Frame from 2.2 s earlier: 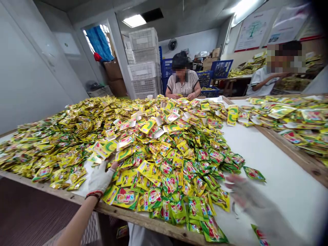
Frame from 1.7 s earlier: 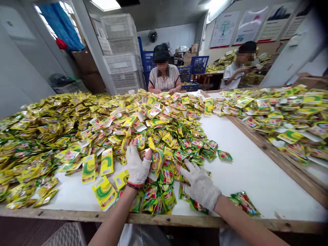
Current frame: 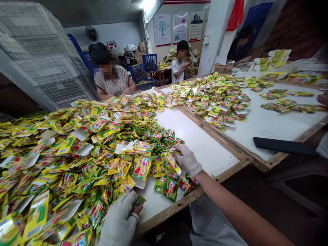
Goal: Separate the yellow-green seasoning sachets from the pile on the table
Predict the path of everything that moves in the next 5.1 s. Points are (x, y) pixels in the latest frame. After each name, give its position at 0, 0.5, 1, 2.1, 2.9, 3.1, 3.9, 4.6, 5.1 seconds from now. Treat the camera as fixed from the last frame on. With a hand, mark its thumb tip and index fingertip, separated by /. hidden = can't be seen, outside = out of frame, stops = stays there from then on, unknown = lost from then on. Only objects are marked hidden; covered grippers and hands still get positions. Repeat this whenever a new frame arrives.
yellow watermelon-print carton: (172, 165) (171, 167) (171, 167) (174, 180) (172, 192) (172, 194) (169, 196) hidden hidden
bunch of yellow-green sachets: (138, 202) (151, 194) (155, 194) (195, 171) (178, 184) (179, 184) hidden hidden hidden
bunch of yellow-green sachets: hidden hidden hidden hidden hidden hidden hidden (170, 165) (168, 180)
left hand: (138, 205)/(138, 198) (145, 189)/(147, 182) (151, 195)/(149, 186) (168, 188)/(169, 168) (165, 201)/(164, 181) (165, 203)/(165, 182) (169, 194)/(166, 187) (156, 172)/(157, 167) (160, 176)/(157, 178)
right hand: (174, 153)/(172, 148) (156, 194)/(150, 178) (161, 194)/(164, 188) (197, 168)/(196, 167) (182, 183)/(182, 185) (182, 185)/(183, 186) (177, 192)/(183, 198) (176, 165)/(176, 160) (174, 178)/(172, 172)

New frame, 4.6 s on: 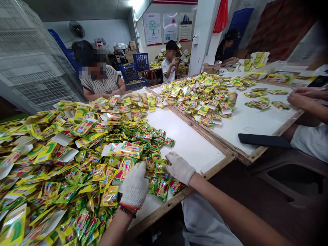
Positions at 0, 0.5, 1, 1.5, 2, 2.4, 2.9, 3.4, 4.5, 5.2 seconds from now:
yellow watermelon-print carton: (126, 169) (126, 169) (126, 169) (126, 179) (135, 198) (138, 196) (146, 195) (154, 198) (202, 106) hidden
bunch of yellow-green sachets: (160, 166) (157, 182) (156, 183) (165, 171) (169, 172) (171, 171) (162, 187) (162, 191) hidden hidden
left hand: (146, 174)/(146, 169) (149, 178)/(147, 180) (153, 184)/(147, 184) (125, 175)/(135, 163) (142, 186)/(155, 186) (138, 189)/(147, 180) (146, 200)/(142, 182) (151, 201)/(147, 185) (136, 173)/(143, 164) (143, 177)/(139, 178)
right hand: (165, 165)/(166, 160) (163, 179)/(162, 173) (158, 179)/(160, 175) (163, 175)/(160, 166) (167, 171)/(164, 166) (171, 167)/(169, 166) (160, 183)/(159, 179) (162, 186)/(164, 185) (196, 141)/(190, 140) (164, 174)/(164, 172)

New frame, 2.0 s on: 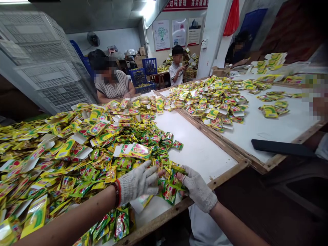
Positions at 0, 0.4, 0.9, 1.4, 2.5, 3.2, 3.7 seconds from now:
yellow watermelon-print carton: (145, 197) (149, 195) (156, 195) (164, 199) (215, 110) hidden hidden
bunch of yellow-green sachets: (177, 174) (180, 174) (170, 189) (170, 193) hidden hidden hidden
bunch of yellow-green sachets: hidden hidden hidden hidden hidden (168, 174) (160, 181)
left hand: (150, 186)/(163, 188) (146, 189)/(155, 181) (153, 201)/(151, 183) (158, 202)/(155, 186) (144, 173)/(151, 165) (152, 177)/(147, 178) (154, 182)/(151, 183)
right hand: (176, 173)/(172, 168) (180, 169)/(177, 169) (168, 185)/(167, 181) (170, 188)/(172, 187) (206, 144)/(199, 143) (172, 176)/(172, 174) (164, 178)/(167, 180)

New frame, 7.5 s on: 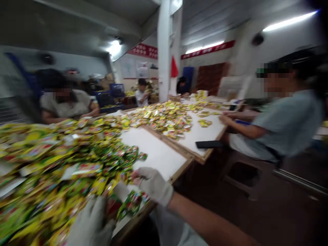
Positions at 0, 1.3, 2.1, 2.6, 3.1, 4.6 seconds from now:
yellow watermelon-print carton: (88, 170) (88, 170) (88, 170) (88, 170) (88, 170) (112, 185)
bunch of yellow-green sachets: hidden hidden (129, 169) (131, 168) (121, 184) (121, 182)
right hand: (130, 186)/(127, 182) (128, 194)/(136, 197) (123, 166)/(131, 166) (133, 166)/(136, 164) (127, 182)/(127, 182) (119, 179)/(116, 178)

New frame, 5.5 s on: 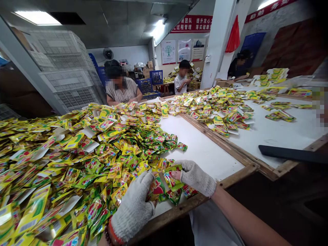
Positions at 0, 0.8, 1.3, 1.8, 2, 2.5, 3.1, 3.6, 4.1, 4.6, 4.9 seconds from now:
yellow watermelon-print carton: (155, 188) (159, 187) (160, 188) (161, 187) (164, 187) (163, 188) (158, 183) (152, 185) (197, 123) hidden hidden
bunch of yellow-green sachets: (173, 176) (171, 169) (171, 185) (169, 179) hidden hidden hidden hidden hidden hidden hidden
left hand: (150, 198)/(151, 175) (147, 199)/(155, 174) (152, 196)/(156, 175) (153, 196)/(155, 175) (151, 196)/(158, 175) (152, 197)/(159, 176) (157, 187)/(144, 168) (155, 185)/(149, 180) (138, 176)/(133, 168) (134, 162)/(133, 160) (139, 171)/(134, 163)
right hand: (172, 174)/(166, 169) (171, 161)/(171, 166) (172, 175)/(170, 175) (170, 176)/(170, 177) (174, 180)/(180, 183) (171, 181)/(174, 185) (165, 178)/(165, 187) (162, 186)/(170, 191) (203, 139)/(200, 137) (162, 167)/(159, 157) (162, 167)/(162, 165)

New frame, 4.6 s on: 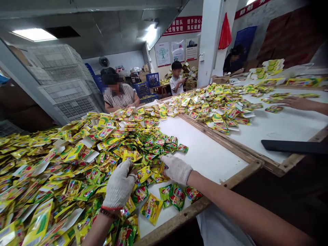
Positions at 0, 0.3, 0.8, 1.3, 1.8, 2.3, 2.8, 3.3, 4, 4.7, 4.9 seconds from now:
yellow watermelon-print carton: hidden hidden hidden outside (56, 230) (66, 232) (117, 229) (141, 215) (151, 212) stops
bunch of yellow-green sachets: (159, 168) (160, 173) (154, 191) (151, 209) (159, 193) (157, 194) (143, 194) (154, 192) hidden hidden hidden
left hand: (135, 169)/(134, 167) (140, 178)/(135, 170) (147, 188)/(148, 185) (141, 208)/(141, 207) (64, 221)/(71, 204) outside/(67, 221) (113, 237)/(108, 210) (141, 221)/(137, 201) (147, 218)/(145, 196) (156, 221)/(150, 197) (151, 211)/(151, 209)
right hand: (164, 171)/(160, 161) (163, 172)/(163, 169) (159, 187)/(161, 184) (152, 201)/(149, 195) (155, 190)/(157, 184) (155, 191)/(155, 187) (142, 194)/(145, 186) (154, 195)/(152, 188) (159, 196)/(159, 194) (156, 213)/(168, 218) (159, 202)/(169, 207)

